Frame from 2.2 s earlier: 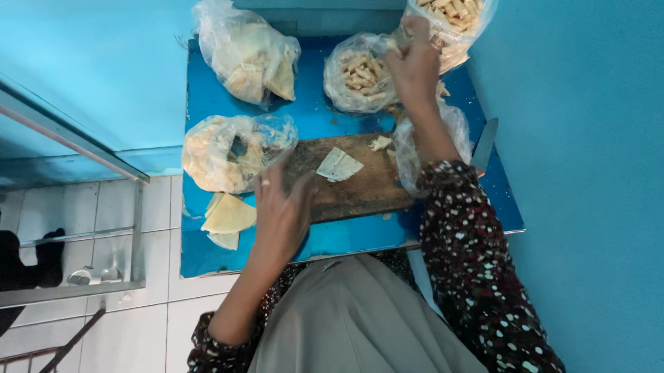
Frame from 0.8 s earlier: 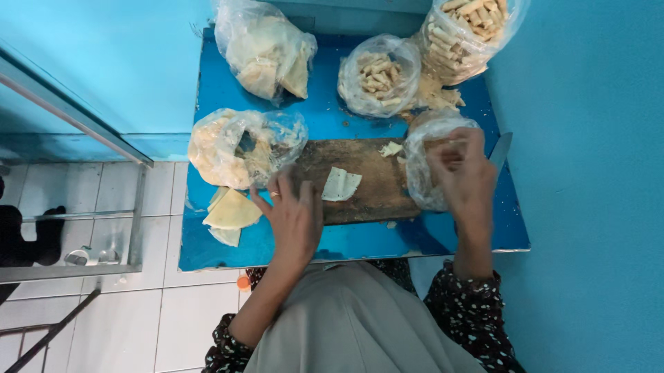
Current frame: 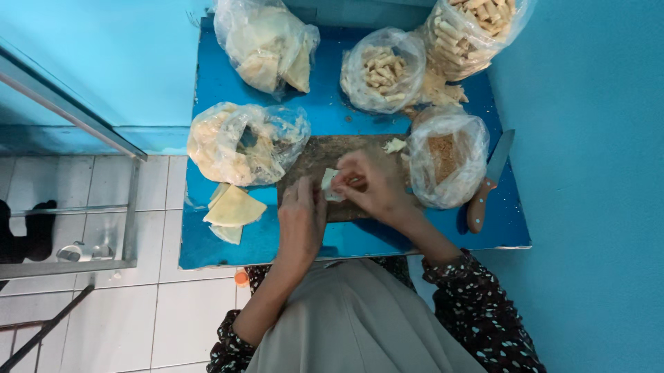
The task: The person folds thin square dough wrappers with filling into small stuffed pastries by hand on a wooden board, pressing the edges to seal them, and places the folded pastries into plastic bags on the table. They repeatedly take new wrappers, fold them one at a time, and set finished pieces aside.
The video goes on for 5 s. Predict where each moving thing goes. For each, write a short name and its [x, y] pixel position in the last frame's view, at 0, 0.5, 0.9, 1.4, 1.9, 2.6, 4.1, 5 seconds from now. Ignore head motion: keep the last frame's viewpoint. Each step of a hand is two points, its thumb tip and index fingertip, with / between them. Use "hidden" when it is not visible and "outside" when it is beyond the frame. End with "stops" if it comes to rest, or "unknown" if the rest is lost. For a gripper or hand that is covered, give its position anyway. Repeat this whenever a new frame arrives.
thin dough wrapper: [332, 184] [353, 185] [365, 195] [359, 194] [356, 193] [350, 184] [347, 179] [344, 175]
left hand: [321, 193]/[315, 188] [326, 196]/[324, 182] [337, 199]/[335, 183] [338, 196]/[338, 182] [341, 198]/[339, 190] [338, 191]/[333, 184] [334, 186]/[335, 183] [330, 175]/[329, 154]
right hand: [338, 188]/[342, 167] [363, 182]/[359, 166] [369, 192]/[372, 164] [368, 194]/[368, 166] [358, 199]/[358, 178] [352, 189]/[351, 173] [348, 188]/[352, 177] [348, 172]/[346, 155]

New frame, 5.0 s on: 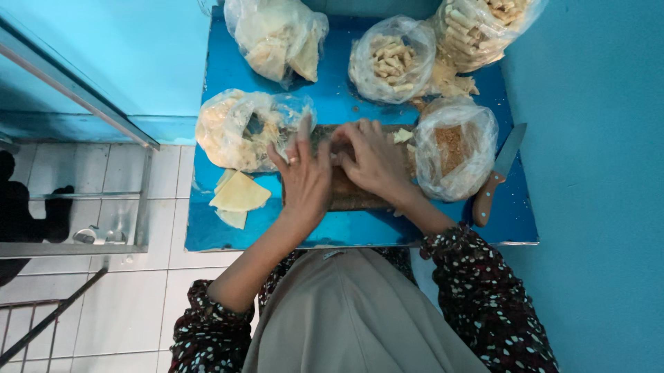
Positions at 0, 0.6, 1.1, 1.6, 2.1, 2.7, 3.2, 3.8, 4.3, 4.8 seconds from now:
stack of yellow dough wrappers: [240, 194] [240, 194] [240, 194] [240, 189] [298, 212] [331, 226] [359, 202] [384, 168] [403, 144] [389, 150]
left hand: [323, 160]/[323, 139] [243, 191]/[209, 174] [215, 208]/[194, 206] [236, 200]/[220, 195] [280, 212]/[266, 197] [271, 204]/[258, 188] [286, 206]/[272, 189] [309, 206]/[291, 187] [321, 209]/[299, 186] [299, 195]/[280, 178]
right hand: [340, 156]/[338, 140] [344, 146]/[340, 112] [401, 48]/[407, 3] [355, 202]/[345, 172] [296, 216]/[289, 175] [329, 230]/[321, 203] [372, 195]/[369, 174] [352, 97]/[341, 78] [406, 123]/[406, 95] [386, 145]/[388, 118]

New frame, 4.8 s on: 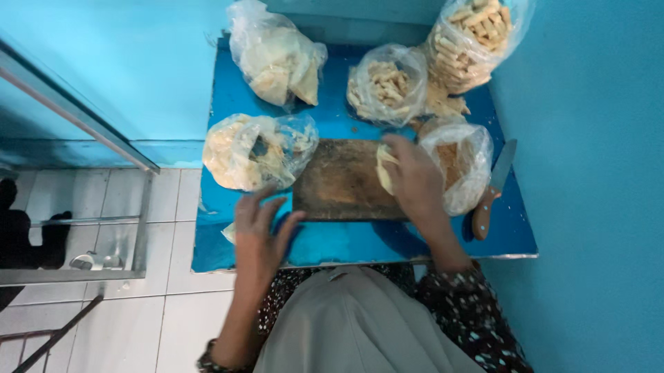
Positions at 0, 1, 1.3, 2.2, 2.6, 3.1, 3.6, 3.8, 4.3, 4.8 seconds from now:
stack of yellow dough wrappers: [386, 168] [353, 198] [416, 163] [364, 210] [349, 208] [356, 204] [349, 201] [346, 204] [225, 215] [253, 238]
thin dough wrapper: hidden hidden hidden hidden hidden hidden [379, 208] [384, 208] [305, 224] [343, 213]
plastic bag of dough paste: [258, 150] [237, 149] [246, 149] [251, 151] stops
left hand: [301, 213]/[282, 197] [245, 105]/[258, 107] [269, 108]/[267, 96] [277, 217]/[266, 198] [343, 208]/[343, 211] [344, 214]/[343, 208] [343, 213]/[339, 211] [328, 212]/[332, 207] [219, 222]/[204, 221] [340, 204]/[338, 197]
right hand: [383, 163]/[384, 138] [350, 197]/[352, 175] [405, 174]/[408, 149] [376, 201]/[380, 173] [372, 192]/[376, 162] [368, 204]/[368, 180] [389, 207]/[387, 184] [395, 206]/[388, 182] [320, 221]/[312, 195] [357, 206]/[353, 161]

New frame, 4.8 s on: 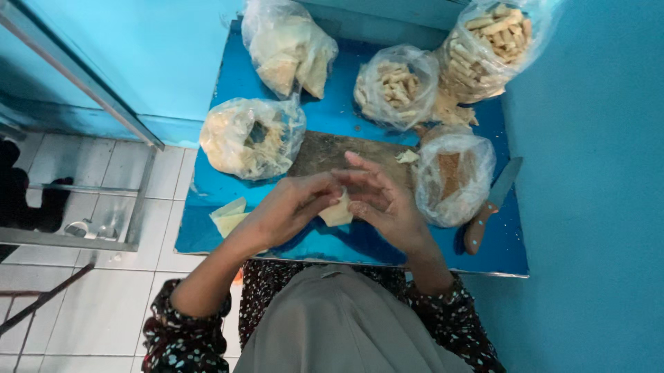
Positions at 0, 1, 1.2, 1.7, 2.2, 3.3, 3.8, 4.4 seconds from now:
thin dough wrapper: [337, 211] [361, 187] [347, 185] [361, 173] [353, 189] stops
left hand: [335, 202]/[335, 195] [347, 194]/[345, 184] [328, 205]/[335, 192] [333, 192]/[338, 170] [356, 222]/[343, 196] stops
right hand: [353, 206]/[354, 159] [381, 177]/[382, 154] [370, 192]/[365, 185] [379, 173]/[376, 162] [406, 171]/[397, 150] [279, 130]/[269, 138] [381, 186]/[358, 174] [397, 193]/[393, 171]

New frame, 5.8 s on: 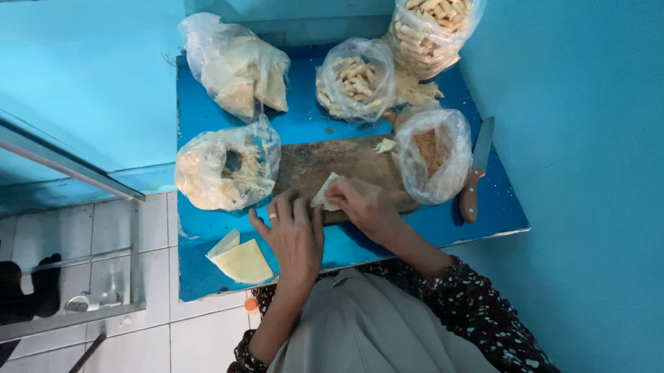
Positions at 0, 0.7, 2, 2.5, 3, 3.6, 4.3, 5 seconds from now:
thin dough wrapper: [328, 193] [335, 194] [333, 191] [331, 187] [331, 188] [331, 185] [330, 181] [329, 177]
left hand: [319, 206]/[308, 201] [314, 202]/[311, 201] [327, 223]/[327, 200] [326, 198]/[321, 193] [322, 206]/[321, 195] [325, 195]/[322, 187] [323, 193]/[324, 183] [310, 173]/[315, 150]
right hand: [329, 201]/[333, 192] [355, 197]/[353, 175] [345, 202]/[338, 192] [338, 194]/[336, 180] [344, 200]/[342, 178] [335, 185]/[336, 175] [336, 188]/[340, 174] [336, 170]/[333, 148]

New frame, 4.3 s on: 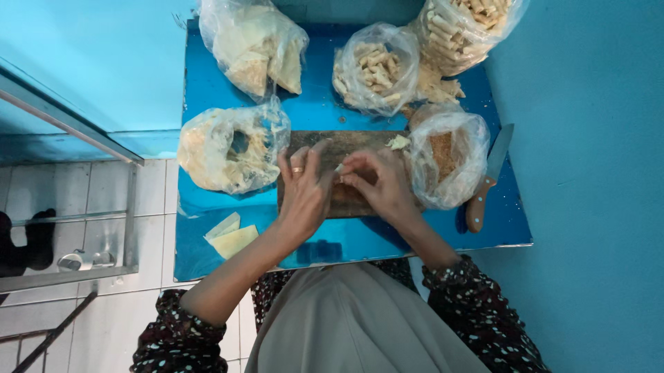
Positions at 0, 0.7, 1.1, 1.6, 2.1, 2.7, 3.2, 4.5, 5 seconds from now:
stack of yellow dough wrappers: [234, 241] [234, 241] [234, 241] [234, 241] [234, 241] [252, 235] [313, 229] [247, 222] [247, 222]
small pale dough wrapper: [224, 225] [224, 225] [224, 225] [224, 225] [224, 225] [265, 227] [342, 201] [338, 202] [341, 198]
left hand: [330, 182]/[332, 172] [319, 160]/[328, 137] [262, 181]/[251, 160] [207, 232]/[188, 215] [216, 238]/[201, 224] [251, 238]/[247, 230] [313, 232]/[309, 205] [323, 207]/[319, 204] [331, 212]/[324, 210]
right hand: [345, 179]/[350, 164] [346, 160]/[345, 136] [348, 141]/[353, 119] [336, 166]/[335, 151] [399, 59]/[412, 23] [307, 229]/[305, 182] [356, 197]/[352, 165] [344, 215]/[364, 183] [352, 210]/[370, 175]

